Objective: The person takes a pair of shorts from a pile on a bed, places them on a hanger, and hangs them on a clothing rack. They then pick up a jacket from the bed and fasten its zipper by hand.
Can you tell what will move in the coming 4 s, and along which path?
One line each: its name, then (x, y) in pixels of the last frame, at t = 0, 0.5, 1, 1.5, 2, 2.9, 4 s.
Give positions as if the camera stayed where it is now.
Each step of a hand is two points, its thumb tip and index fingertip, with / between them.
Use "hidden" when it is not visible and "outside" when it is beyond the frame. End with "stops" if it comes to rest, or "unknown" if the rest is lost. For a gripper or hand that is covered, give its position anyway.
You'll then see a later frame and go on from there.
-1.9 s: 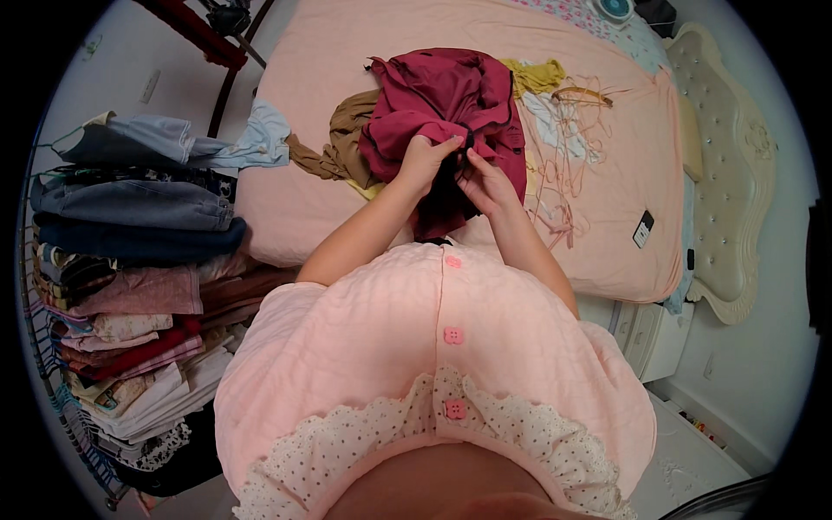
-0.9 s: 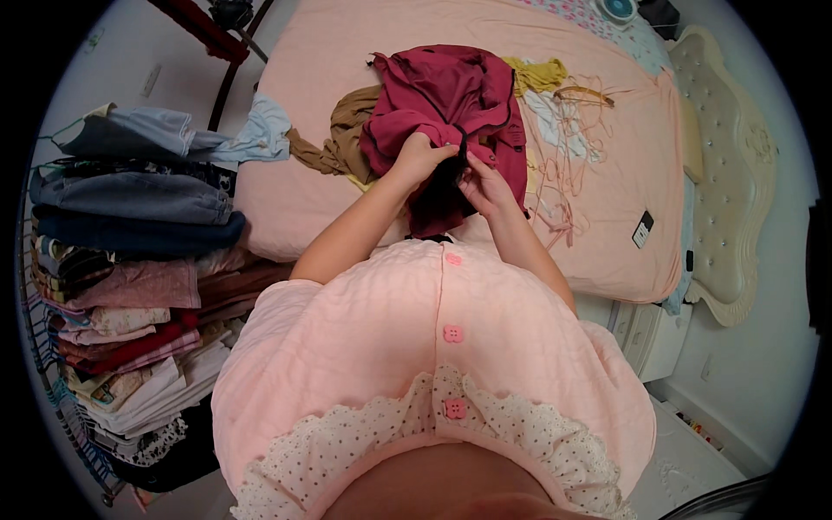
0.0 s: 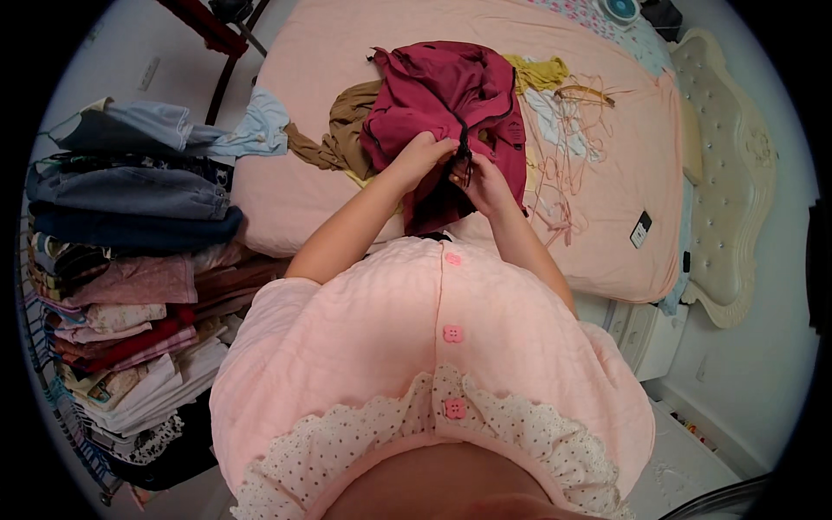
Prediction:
burgundy zip-up jacket: (445, 112) (447, 114) (447, 113) (447, 115) (449, 120) (445, 133) (441, 133)
left hand: (456, 143)/(460, 154) (461, 141)/(460, 156) (463, 144)/(462, 159) (457, 155)/(457, 167) (458, 164)/(455, 176) (442, 180)/(434, 190) (398, 187)/(375, 188)
right hand: (471, 151)/(466, 156) (475, 145)/(462, 152) (476, 143)/(470, 158) (469, 164)/(475, 168) (470, 168)/(472, 163) (449, 196)/(453, 192) (454, 159)/(460, 157)

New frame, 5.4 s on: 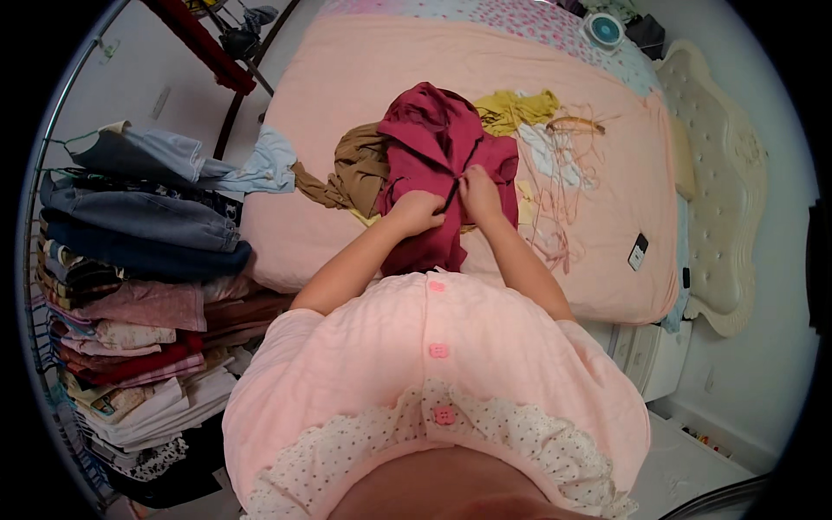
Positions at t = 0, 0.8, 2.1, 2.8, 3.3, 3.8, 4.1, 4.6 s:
burgundy zip-up jacket: (439, 162) (445, 169) (450, 191) (451, 222) (447, 230) (450, 218) (466, 191) (449, 221)
left hand: (440, 215)/(432, 208) (450, 205)/(442, 199) (456, 209)/(457, 195) (414, 215)/(410, 201) (418, 217)/(416, 215) (414, 189)/(410, 185) (388, 161)/(384, 157) (399, 189)/(392, 186)
right hand: (462, 181)/(466, 179) (464, 179)/(472, 176) (493, 176)/(492, 183) (498, 248)/(501, 242) (506, 238)/(518, 233) (522, 229)/(528, 226) (552, 215)/(555, 213) (512, 233)/(523, 226)

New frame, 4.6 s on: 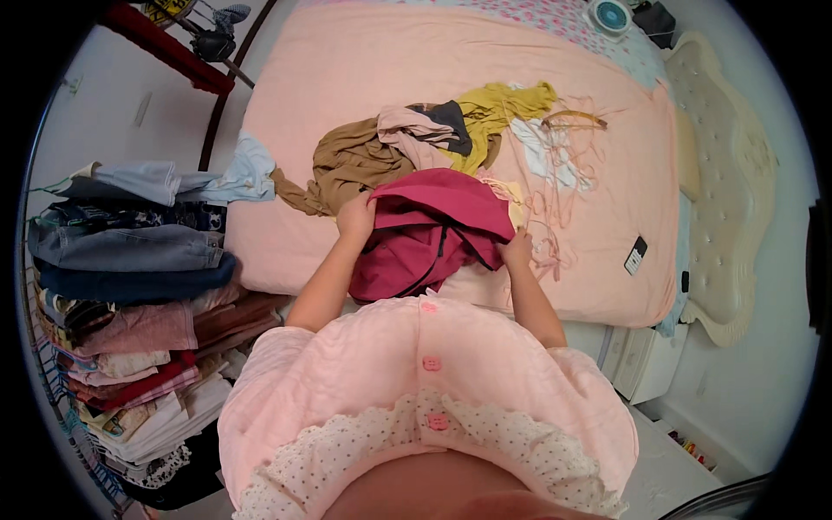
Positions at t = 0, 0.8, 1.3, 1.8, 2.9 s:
left hand: (376, 201)/(370, 198) (374, 201)/(361, 193) (397, 183)/(399, 196) (393, 174)/(396, 175) (371, 182)/(374, 179)
right hand: (500, 241)/(512, 233) (488, 237)/(486, 223) (491, 219)/(483, 227) (519, 200)/(511, 196) (518, 235)/(511, 232)

